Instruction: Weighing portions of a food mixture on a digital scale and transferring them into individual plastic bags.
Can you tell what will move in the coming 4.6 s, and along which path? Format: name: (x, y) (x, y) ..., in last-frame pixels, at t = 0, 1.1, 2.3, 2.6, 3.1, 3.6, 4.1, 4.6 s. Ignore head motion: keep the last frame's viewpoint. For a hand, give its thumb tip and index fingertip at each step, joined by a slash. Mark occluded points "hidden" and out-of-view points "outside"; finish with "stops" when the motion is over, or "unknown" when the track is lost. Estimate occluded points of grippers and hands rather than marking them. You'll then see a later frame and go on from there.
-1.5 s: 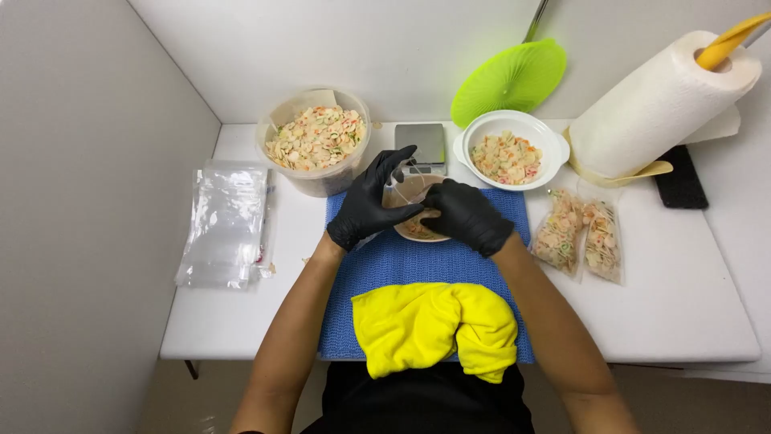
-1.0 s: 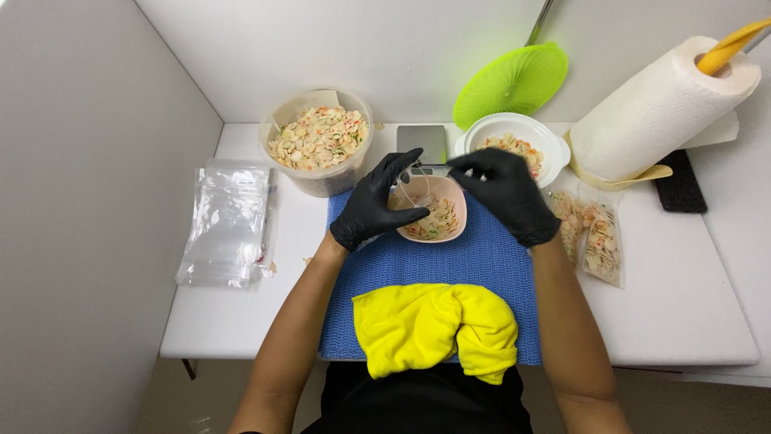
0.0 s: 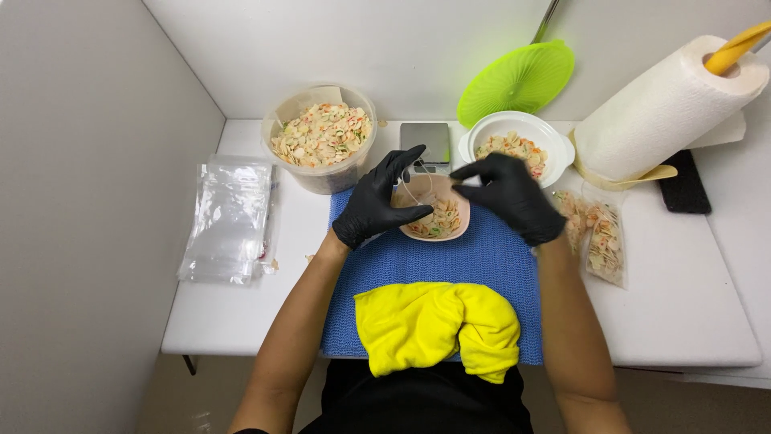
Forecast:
clear plastic bag: (408, 188) (411, 189) (408, 188) (409, 185) (408, 186) (395, 179) (409, 186) (405, 181)
left hand: (432, 211)/(422, 148) (434, 211)/(424, 149) (431, 211)/(420, 151) (431, 207)/(418, 147) (430, 207)/(419, 146) (420, 195)/(407, 138) (431, 208)/(421, 148) (426, 202)/(413, 143)
right hand: (454, 190)/(449, 174) (451, 158)/(457, 143) (440, 170)/(438, 156) (417, 223)/(422, 208) (441, 197)/(438, 186) (451, 166)/(453, 158) (434, 212)/(426, 205) (457, 158)/(457, 153)

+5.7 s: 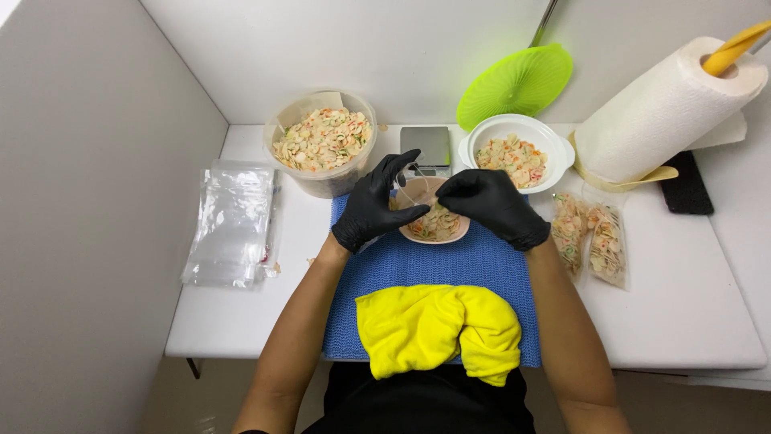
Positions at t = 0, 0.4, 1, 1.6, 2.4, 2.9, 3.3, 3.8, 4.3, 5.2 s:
clear plastic bag: (407, 190) (410, 194) (404, 189) (412, 193) (383, 180) (407, 193) (402, 186) (406, 193) stops
left hand: (428, 211)/(417, 152) (430, 215)/(419, 156) (426, 205)/(414, 147) (434, 218)/(422, 154) (407, 192)/(392, 136) (428, 214)/(420, 154) (425, 206)/(410, 145) (426, 215)/(416, 153) stops
right hand: (440, 202)/(437, 189) (446, 170)/(453, 158) (412, 224)/(412, 219) (444, 210)/(443, 200) (425, 230)/(424, 209) (445, 200)/(443, 193) (458, 162)/(455, 156) (427, 215)/(429, 210) (444, 172)/(442, 161) (438, 181)/(438, 167)

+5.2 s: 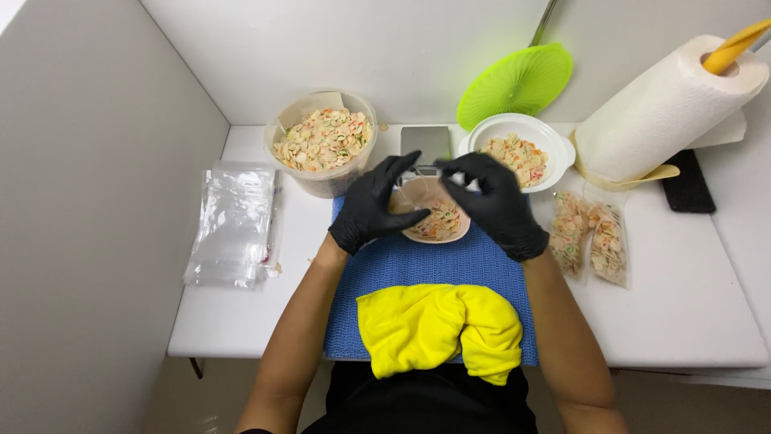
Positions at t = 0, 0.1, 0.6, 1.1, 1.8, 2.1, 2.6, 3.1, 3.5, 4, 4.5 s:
right hand: (438, 180)/(437, 166) (455, 175)/(460, 168) (436, 210)/(440, 211) (438, 173)/(441, 164) (433, 217)/(431, 213) (456, 171)/(458, 158) (422, 226)/(424, 214) (450, 171)/(453, 159) (422, 228)/(419, 209) (444, 206)/(442, 196) (438, 221)/(440, 203)

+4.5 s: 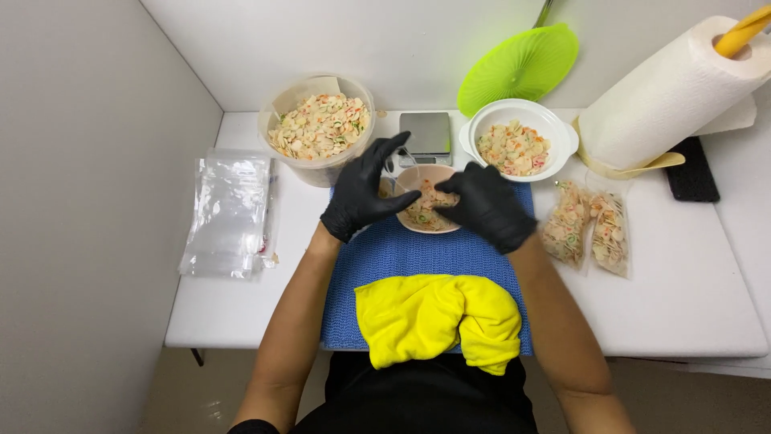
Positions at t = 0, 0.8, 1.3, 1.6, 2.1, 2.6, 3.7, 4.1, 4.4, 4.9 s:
clear plastic bag: (395, 176) (397, 176) (406, 182) (407, 185) (407, 183) (404, 183) (406, 181) (409, 185) (386, 171) (405, 182)
left hand: (420, 198)/(408, 134) (420, 197)/(407, 133) (426, 204)/(417, 143) (427, 210)/(420, 145) (429, 203)/(418, 141) (424, 203)/(415, 141) (428, 205)/(418, 142) (427, 206)/(419, 141) (415, 182)/(399, 121) (425, 202)/(415, 142)
right hand: (437, 209)/(439, 190) (443, 156)/(442, 139) (423, 209)/(428, 203) (453, 170)/(455, 157) (405, 221)/(421, 202) (454, 180)/(456, 172) (428, 212)/(426, 207) (443, 159)/(448, 143) (438, 191)/(436, 182) (434, 196)/(429, 192)

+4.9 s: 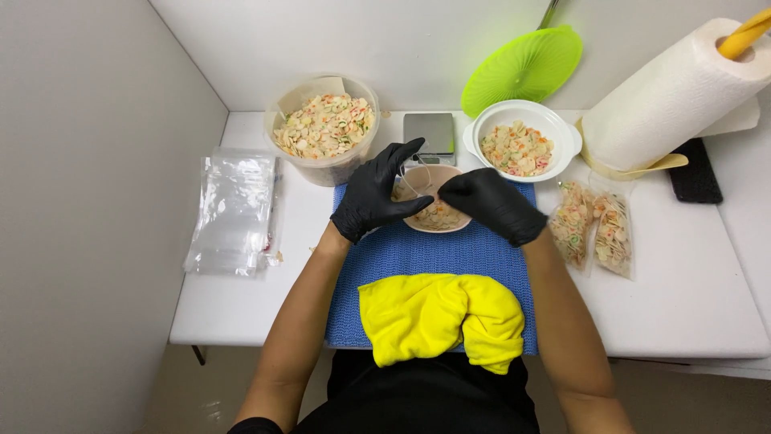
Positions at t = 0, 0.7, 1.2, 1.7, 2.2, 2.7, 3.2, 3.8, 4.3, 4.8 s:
right hand: (439, 196)/(434, 192) (426, 218)/(426, 202) (452, 160)/(455, 147) (418, 218)/(417, 203) (458, 177)/(457, 167) (440, 218)/(440, 203) (457, 157)/(458, 141) (430, 210)/(433, 204) (444, 159)/(445, 142) (436, 216)/(435, 205)

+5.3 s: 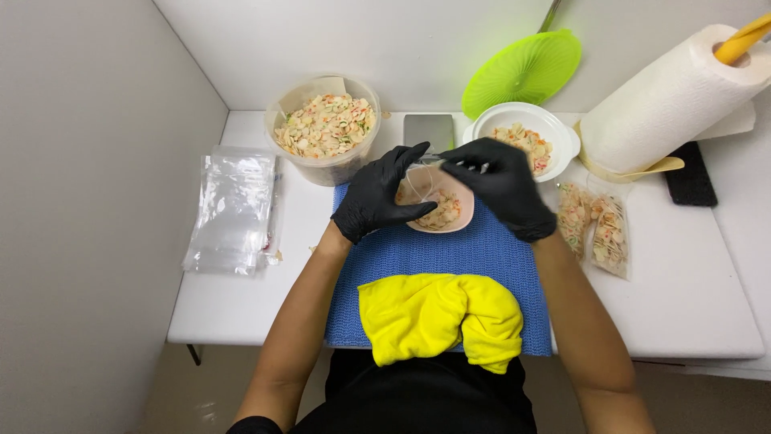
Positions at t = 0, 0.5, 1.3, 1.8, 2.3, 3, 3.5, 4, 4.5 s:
clear plastic bag: (413, 186) (411, 185) (403, 184) (409, 183) (378, 171) (399, 181) (408, 187) stops
left hand: (431, 211)/(426, 144) (433, 206)/(426, 141) (428, 203)/(418, 139) (431, 205)/(423, 142) (402, 171)/(389, 125) (424, 202)/(416, 139) (430, 206)/(425, 144) stops
right hand: (442, 168)/(444, 154) (435, 213)/(437, 206) (434, 201)/(434, 190) (447, 197)/(442, 192) (448, 157)/(449, 150) (427, 211)/(427, 201) (439, 162)/(438, 149) (438, 211)/(443, 202) (444, 169)/(445, 158)

